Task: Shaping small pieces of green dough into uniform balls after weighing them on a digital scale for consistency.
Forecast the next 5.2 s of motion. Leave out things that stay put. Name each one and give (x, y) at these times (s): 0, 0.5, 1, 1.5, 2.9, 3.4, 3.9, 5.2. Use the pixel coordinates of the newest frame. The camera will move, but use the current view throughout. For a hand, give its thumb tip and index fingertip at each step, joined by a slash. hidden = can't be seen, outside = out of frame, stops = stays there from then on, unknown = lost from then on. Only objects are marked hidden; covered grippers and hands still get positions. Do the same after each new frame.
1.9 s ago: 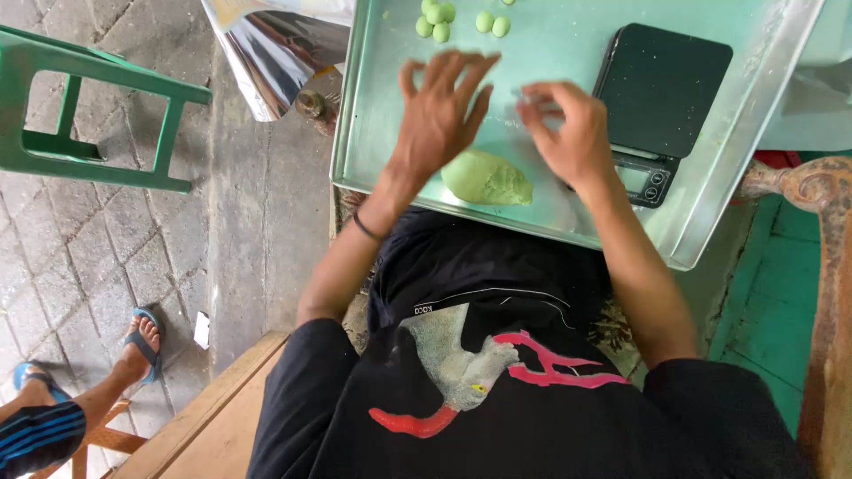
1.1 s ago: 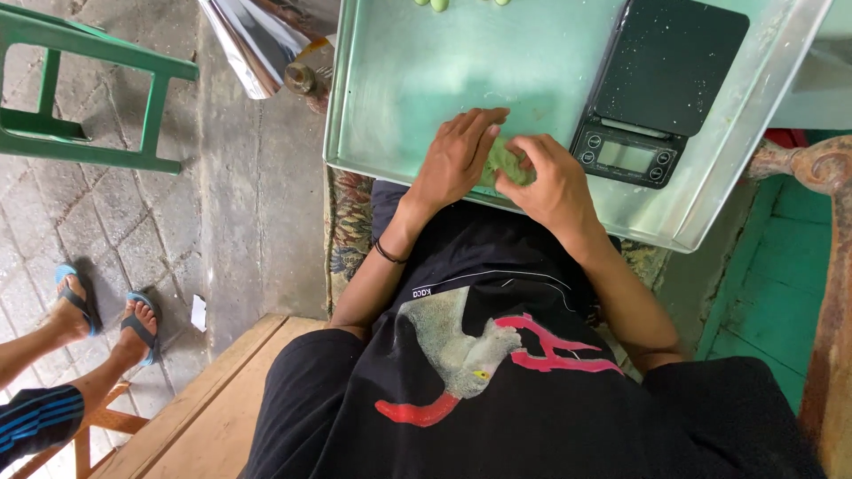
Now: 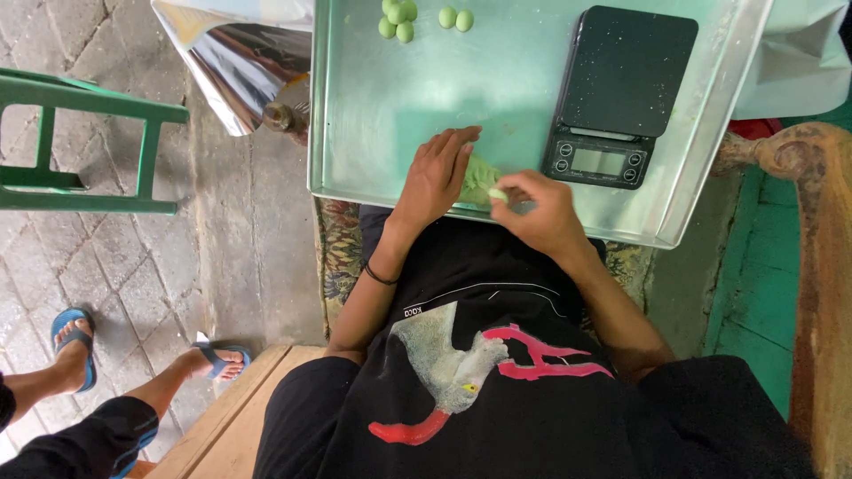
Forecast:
small piece of green dough: (498, 196) (632, 75) (624, 74) (624, 74) (624, 74) (624, 74) (624, 74) (485, 167)
left hand: (471, 149)/(481, 133) (468, 148)/(479, 132) (470, 147)/(482, 130) (471, 149)/(484, 131) (468, 148)/(480, 129) (470, 148)/(481, 130) (470, 148)/(480, 130) (487, 177)/(491, 153)
right hand: (488, 199)/(497, 188) (624, 79)/(641, 71) (523, 159)/(524, 146) (487, 192)/(490, 186) (609, 110)/(609, 96) (476, 184)/(480, 177) (503, 189)/(506, 178) (490, 163)/(493, 152)

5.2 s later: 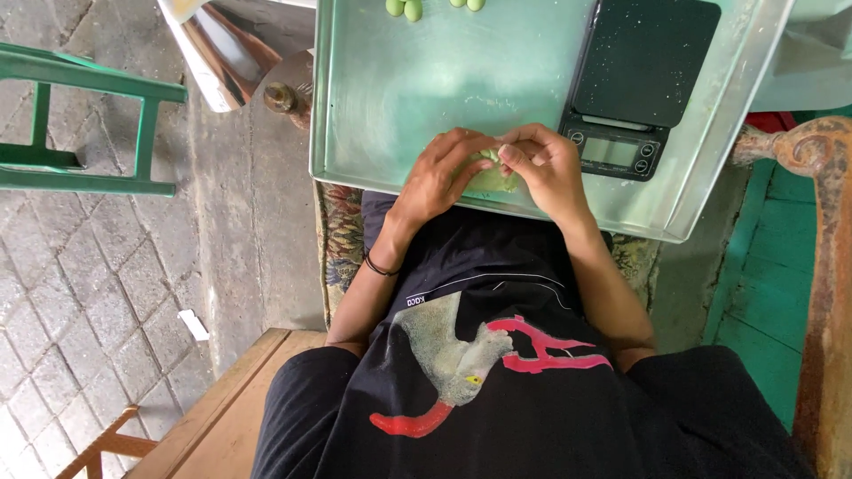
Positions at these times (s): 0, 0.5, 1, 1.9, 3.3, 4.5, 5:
small piece of green dough: (493, 156) (457, 134) (459, 144) (475, 144) (457, 132) (464, 138) (471, 149)
left hand: (494, 166)/(499, 141) (459, 137)/(452, 101) (474, 149)/(470, 129) (480, 153)/(482, 128) (462, 143)/(464, 123) (473, 146)/(478, 123) (475, 162)/(472, 137)
right hand: (498, 152)/(501, 140) (480, 170)/(489, 146) (474, 168)/(487, 159) (511, 150)/(515, 135) (488, 152)/(501, 130) (484, 177)/(489, 170) (480, 155)/(480, 133)

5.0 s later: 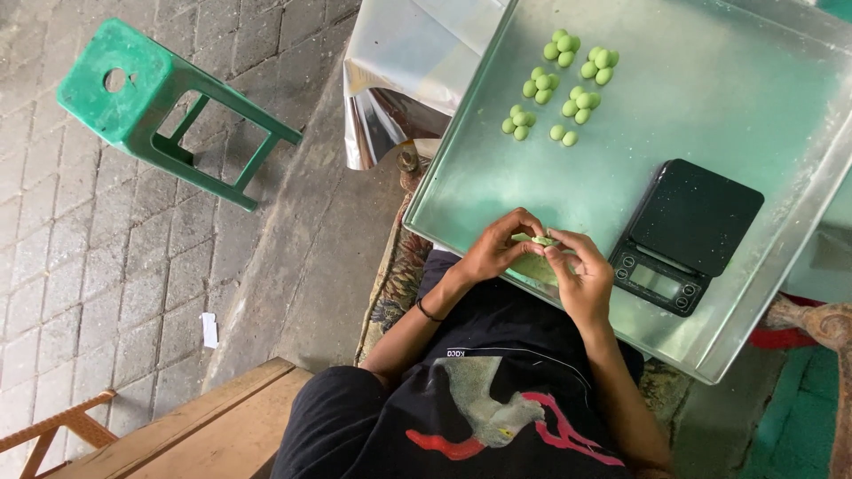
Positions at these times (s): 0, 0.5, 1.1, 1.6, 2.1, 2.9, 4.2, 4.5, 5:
left hand: (542, 251)/(546, 232) (540, 243)/(539, 229) (536, 252)/(544, 235) (541, 251)/(543, 230) (523, 243)/(538, 224) (536, 241)/(549, 216) (535, 238)/(539, 228) (535, 228)/(539, 216) (540, 240)/(548, 229)
right hand: (548, 248)/(552, 231) (544, 243)/(547, 233) (542, 252)/(554, 246) (548, 240)/(550, 239) (535, 244)/(535, 240) (535, 245)/(539, 231) (548, 240)/(543, 231) (534, 243)/(540, 243) (561, 234)/(560, 237)

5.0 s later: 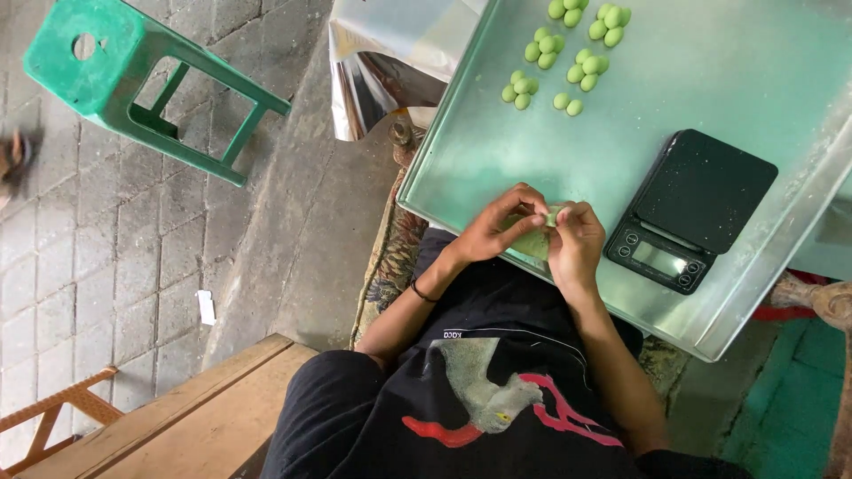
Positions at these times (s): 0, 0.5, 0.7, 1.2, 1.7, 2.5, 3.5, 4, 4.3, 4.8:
small piece of green dough: (552, 217) (549, 210) (548, 212) (543, 216) (537, 209) (539, 219) (544, 218) (544, 217) (538, 223) (547, 220)
left hand: (541, 220)/(550, 208) (549, 221)/(551, 196) (547, 220)/(551, 198) (543, 228)/(549, 205) (546, 223)/(543, 196) (542, 210)/(539, 160) (540, 219)/(548, 208) (538, 219)/(541, 210) (531, 217)/(541, 197) (535, 220)/(542, 202)
right hand: (563, 212)/(562, 215) (559, 210)/(551, 207) (559, 212)/(554, 213) (551, 215)/(547, 199) (552, 209)/(544, 200) (545, 212)/(541, 212) (556, 215)/(553, 206) (548, 217)/(543, 207) (541, 229)/(543, 221) (548, 223)/(560, 204)

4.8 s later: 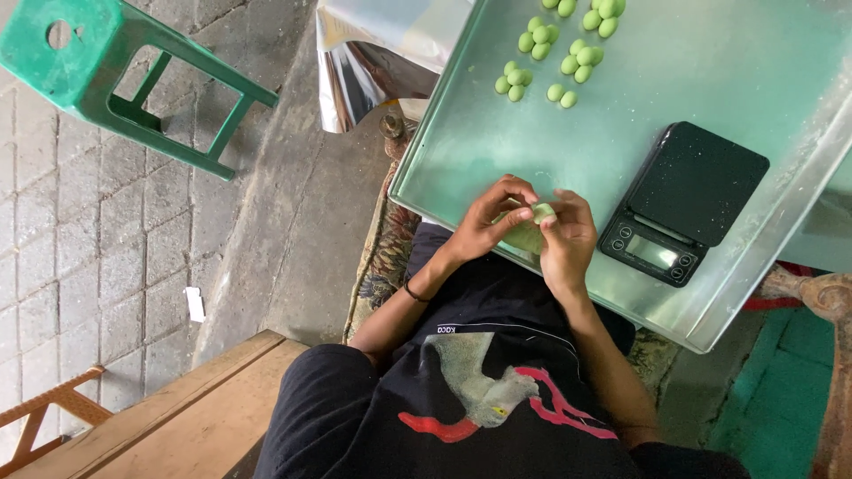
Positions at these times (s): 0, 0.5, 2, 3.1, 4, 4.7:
small piece of green dough: (543, 213) (539, 204) (538, 212) (526, 197) hidden hidden
left hand: (531, 213)/(538, 195) (533, 210)/(536, 190) (543, 221)/(540, 197) (529, 205)/(539, 186) (546, 212)/(552, 179) (542, 195)/(608, 149)
right hand: (543, 216)/(556, 197) (542, 206)/(541, 199) (553, 210)/(547, 218) (559, 217)/(573, 208) (549, 284)/(537, 194) (525, 315)/(533, 212)

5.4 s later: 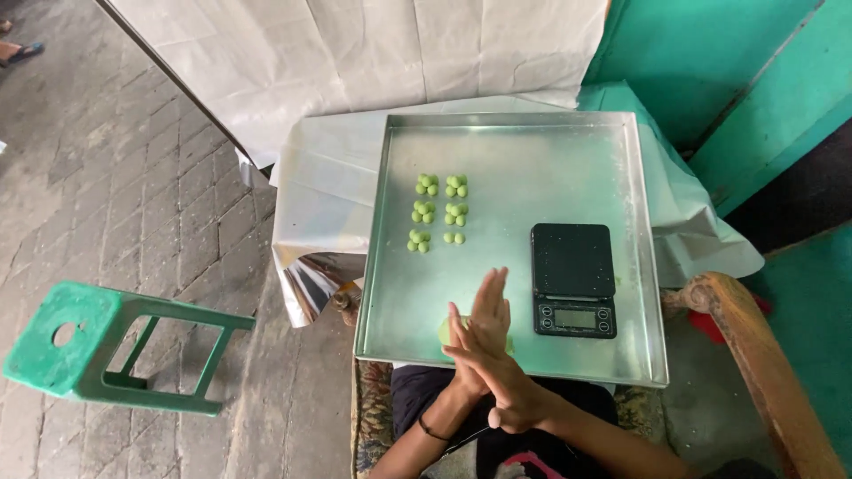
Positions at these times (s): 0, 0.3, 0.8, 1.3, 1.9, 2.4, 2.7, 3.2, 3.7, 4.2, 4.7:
left hand: (452, 309)/(501, 272) (484, 338)/(502, 293) (490, 343)/(500, 310) (468, 311)/(510, 289) (447, 307)/(484, 276) (440, 302)/(475, 272) (448, 347)/(452, 282) (446, 307)/(492, 287) (433, 291)/(465, 274) (428, 304)/(476, 276) (428, 304)/(475, 277)
right hand: (493, 419)/(447, 342) (486, 416)/(440, 341) (480, 399)/(444, 329) (470, 372)/(454, 320) (484, 400)/(453, 331) (480, 395)/(451, 327) (467, 393)/(445, 311) (464, 389)/(438, 305) (471, 369)/(433, 312) (470, 405)/(430, 331) (468, 398)/(442, 320)

